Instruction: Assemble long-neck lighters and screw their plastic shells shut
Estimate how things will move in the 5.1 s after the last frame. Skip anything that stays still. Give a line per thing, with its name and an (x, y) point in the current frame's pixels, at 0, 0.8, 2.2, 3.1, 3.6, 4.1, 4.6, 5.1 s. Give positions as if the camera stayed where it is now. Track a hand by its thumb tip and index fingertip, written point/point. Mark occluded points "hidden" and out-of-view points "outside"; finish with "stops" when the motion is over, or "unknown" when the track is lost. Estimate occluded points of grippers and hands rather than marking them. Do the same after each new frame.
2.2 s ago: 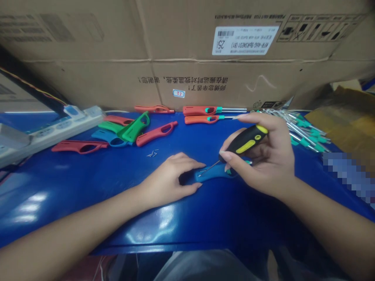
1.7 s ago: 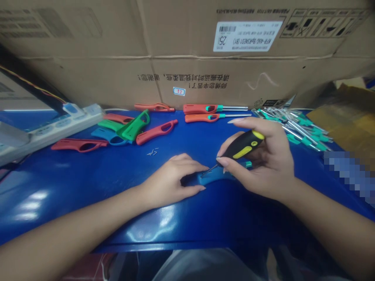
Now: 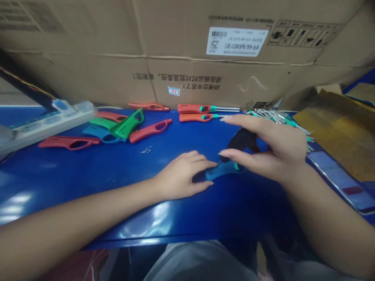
black and yellow screwdriver: (237, 144) (226, 145) (232, 147) (229, 145) (236, 147) (225, 145) (233, 149) (233, 153)
left hand: (212, 184)/(218, 168) (211, 184)/(215, 171) (211, 183)/(210, 174) stops
right hand: (223, 154)/(218, 118) (219, 160)/(215, 120) (221, 156)/(215, 131) (229, 154)/(215, 128) (225, 153)/(217, 133) (231, 148)/(213, 129) (223, 155)/(216, 136) (234, 154)/(216, 136)

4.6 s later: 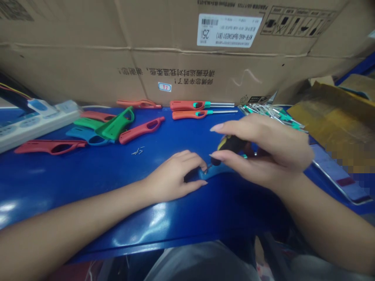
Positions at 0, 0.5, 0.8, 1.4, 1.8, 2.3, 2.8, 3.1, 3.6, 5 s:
black and yellow screwdriver: (227, 148) (226, 152) (231, 154) (223, 150) (231, 150) (221, 146) (223, 150) (219, 147) (223, 147) (219, 145)
right hand: (216, 154)/(209, 134) (228, 154)/(208, 134) (218, 159)/(210, 141) (217, 154)/(205, 135) (218, 153)/(208, 135) (226, 149)/(206, 132) (222, 155)/(207, 138) (221, 149)/(208, 134) (225, 152)/(203, 131) (223, 148)/(203, 128)

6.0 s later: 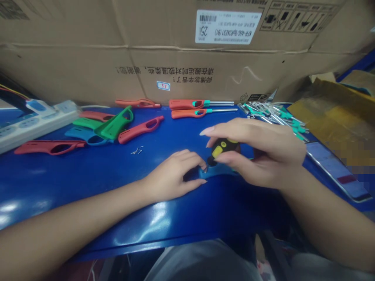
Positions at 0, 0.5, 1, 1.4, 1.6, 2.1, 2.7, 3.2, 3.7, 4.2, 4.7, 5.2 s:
black and yellow screwdriver: hidden hidden hidden hidden hidden hidden (286, 79) (266, 117) (264, 122) (263, 125) stops
blue long-neck lighter: (217, 169) (217, 169) (216, 169) (216, 170) (216, 170) (216, 170) (211, 161) (202, 147) (194, 112) stops
left hand: (205, 182)/(205, 172) (205, 181)/(207, 169) (206, 182)/(206, 168) (205, 181)/(207, 168) (205, 181)/(207, 168) (205, 181)/(206, 168) (193, 174)/(198, 160) (183, 152)/(187, 145) (179, 116)/(179, 114) (182, 115)/(181, 109) (182, 116)/(182, 107) unknown
right hand: (215, 157)/(201, 138) (217, 155)/(198, 131) (217, 157)/(197, 137) (213, 157)/(204, 141) (213, 157)/(201, 137) (211, 162)/(198, 135) (258, 94)/(264, 82) (256, 124)/(250, 122) (256, 131)/(248, 126) (253, 131)/(249, 127) stops

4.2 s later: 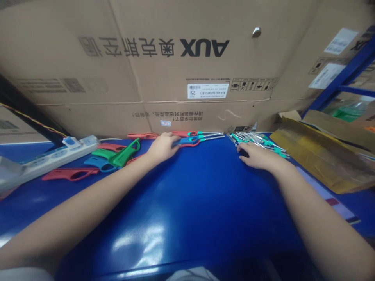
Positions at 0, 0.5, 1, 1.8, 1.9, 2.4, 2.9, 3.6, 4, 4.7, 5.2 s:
red lighter shell half: (135, 160) (135, 160) (135, 160) (135, 160) (135, 160) (148, 154) (185, 181) (189, 181) (190, 178) (195, 198) (192, 194)
red lighter shell half: hidden hidden hidden hidden hidden (148, 156) (187, 184) (191, 185) (193, 184) (190, 179) (191, 178)
right hand: (241, 157)/(238, 154) (240, 157)/(238, 154) (239, 157)/(238, 154) (238, 155)/(237, 154) (236, 155)/(235, 153) (219, 162)/(218, 164) (204, 179)/(201, 169) (208, 188)/(210, 186) (208, 173)/(211, 175) (206, 188)/(213, 186) (206, 187)/(207, 186)

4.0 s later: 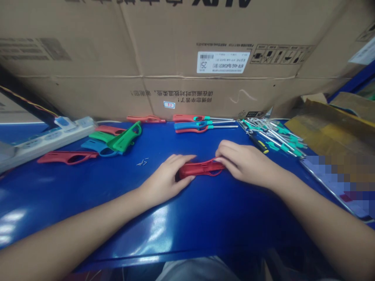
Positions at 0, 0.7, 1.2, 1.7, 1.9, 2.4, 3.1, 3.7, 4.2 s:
red lighter shell half: (200, 166) (205, 187) (202, 183) (198, 180) (199, 180) (198, 179) (201, 180) stops
red lighter shell half: (200, 172) (198, 167) (198, 166) stops
metal lighter neck with wires: hidden hidden hidden hidden hidden hidden hidden (274, 135) (281, 122)
left hand: (193, 177)/(197, 158) (192, 173)/(195, 156) (189, 180)/(196, 173) (182, 175)/(193, 169) (182, 176)/(194, 169) (181, 176)/(194, 169) (193, 181)/(197, 169) (195, 187)/(197, 175) (195, 186)/(197, 176)
right hand: (218, 161)/(220, 163) (215, 177)/(222, 175) (215, 176)/(216, 174) (212, 174)/(211, 172) (212, 173)/(211, 172) (211, 173)/(211, 172) (239, 136)/(242, 143) (267, 140)/(267, 140) (274, 122)/(275, 119)

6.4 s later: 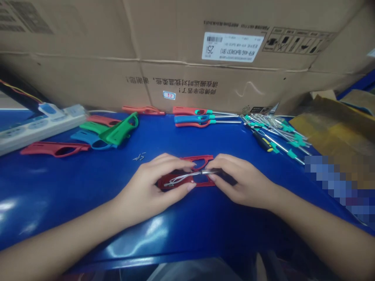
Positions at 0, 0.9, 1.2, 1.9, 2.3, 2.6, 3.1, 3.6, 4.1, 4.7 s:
metal lighter neck with wires: (211, 171) (203, 179) (205, 180) (203, 182) (206, 191) (208, 187) (222, 174) (222, 178) stops
left hand: (191, 186)/(196, 168) (189, 187)/(195, 181) (190, 186)/(195, 181) (191, 188)/(196, 184) (196, 195)/(202, 192) (198, 196)/(205, 178) (186, 174)/(197, 166) (185, 181)/(195, 172) (185, 181)/(193, 177) (186, 179)/(193, 173)
right hand: (212, 177)/(206, 174) (210, 181)/(202, 178) (208, 185)/(202, 178) (208, 185)/(202, 181) (203, 199)/(203, 193) (201, 191)/(212, 196) (218, 176)/(223, 181) (217, 182)/(221, 184) (215, 183)/(222, 185) (213, 181)/(220, 181)

